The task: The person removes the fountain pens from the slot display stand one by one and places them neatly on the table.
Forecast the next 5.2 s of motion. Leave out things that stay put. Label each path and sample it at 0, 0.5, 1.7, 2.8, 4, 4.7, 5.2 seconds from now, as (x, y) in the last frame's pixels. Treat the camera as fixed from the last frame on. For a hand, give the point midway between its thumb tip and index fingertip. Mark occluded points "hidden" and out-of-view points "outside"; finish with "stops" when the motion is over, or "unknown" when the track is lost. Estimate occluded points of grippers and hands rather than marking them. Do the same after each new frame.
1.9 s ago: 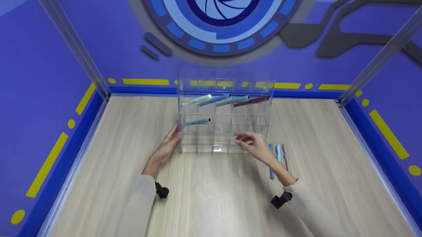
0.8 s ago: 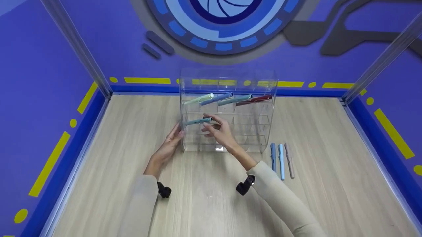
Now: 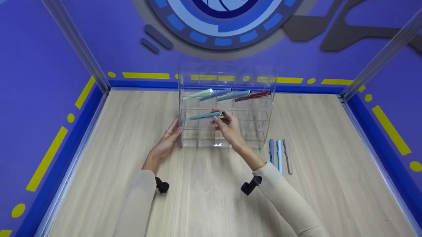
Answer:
teal green fountain pen: (208, 115) (215, 113) (235, 126) (263, 135) (291, 140) (300, 146) (298, 154)
right hand: (215, 117) (223, 113) (239, 119) (264, 128) (295, 134) (302, 140) (299, 148)

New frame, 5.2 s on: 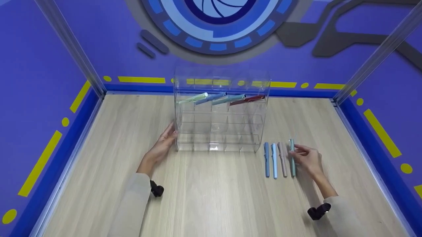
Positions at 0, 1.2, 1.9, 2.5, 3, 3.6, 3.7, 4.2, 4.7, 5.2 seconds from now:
dark red fountain pen: (247, 99) (247, 99) (247, 99) (247, 99) (247, 100) (252, 98) (255, 99) (264, 98) (276, 105) (284, 118)
right hand: (294, 152) (293, 152) (284, 129) (267, 102) (256, 99) (261, 99) (262, 99) (272, 98) (283, 101) (289, 112)

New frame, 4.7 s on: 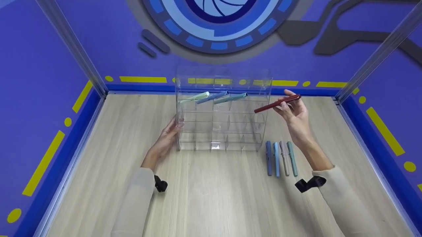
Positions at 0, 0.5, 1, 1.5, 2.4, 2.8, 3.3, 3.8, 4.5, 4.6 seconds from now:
dark red fountain pen: (278, 103) (286, 117) (290, 127) (295, 139) (303, 153) (304, 159) (302, 160) stops
right hand: (285, 99) (290, 110) (292, 120) (297, 132) (303, 147) (303, 153) (301, 154) (300, 153) (296, 136) (294, 134)

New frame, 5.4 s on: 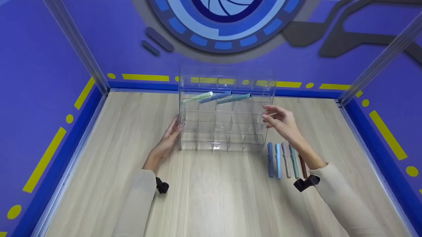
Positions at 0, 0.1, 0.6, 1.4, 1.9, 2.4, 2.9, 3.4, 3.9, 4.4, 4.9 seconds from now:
teal green fountain pen: (234, 99) (234, 99) (234, 99) (244, 98) (261, 102) (272, 113) (274, 124) (283, 129) (289, 137) (298, 144) (305, 149)
right hand: (265, 114) (262, 111) (247, 96) (250, 100) (268, 101) (278, 109) (280, 118) (287, 121) (290, 131) (301, 135) (307, 142)

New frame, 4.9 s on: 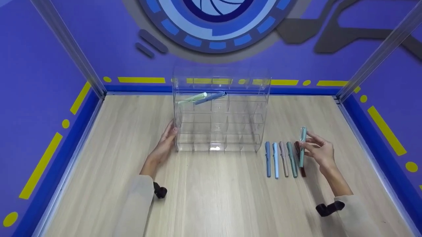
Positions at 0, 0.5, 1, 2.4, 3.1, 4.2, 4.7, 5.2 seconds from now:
teal green fountain pen: (303, 147) (310, 156) (310, 160) (304, 157) stops
right hand: (304, 140) (310, 148) (310, 153) (310, 144) (279, 121) (231, 99) (219, 98) (219, 97)

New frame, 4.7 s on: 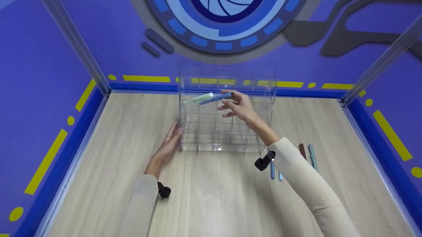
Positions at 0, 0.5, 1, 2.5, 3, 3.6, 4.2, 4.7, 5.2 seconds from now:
blue fountain pen: (216, 98) (219, 98) (226, 95) (250, 116) (266, 124) (287, 124) (299, 132) (309, 141) (318, 147)
right hand: (224, 99) (225, 98) (234, 96) (253, 110) (266, 118) (289, 117) (299, 128) (310, 135) (320, 140)

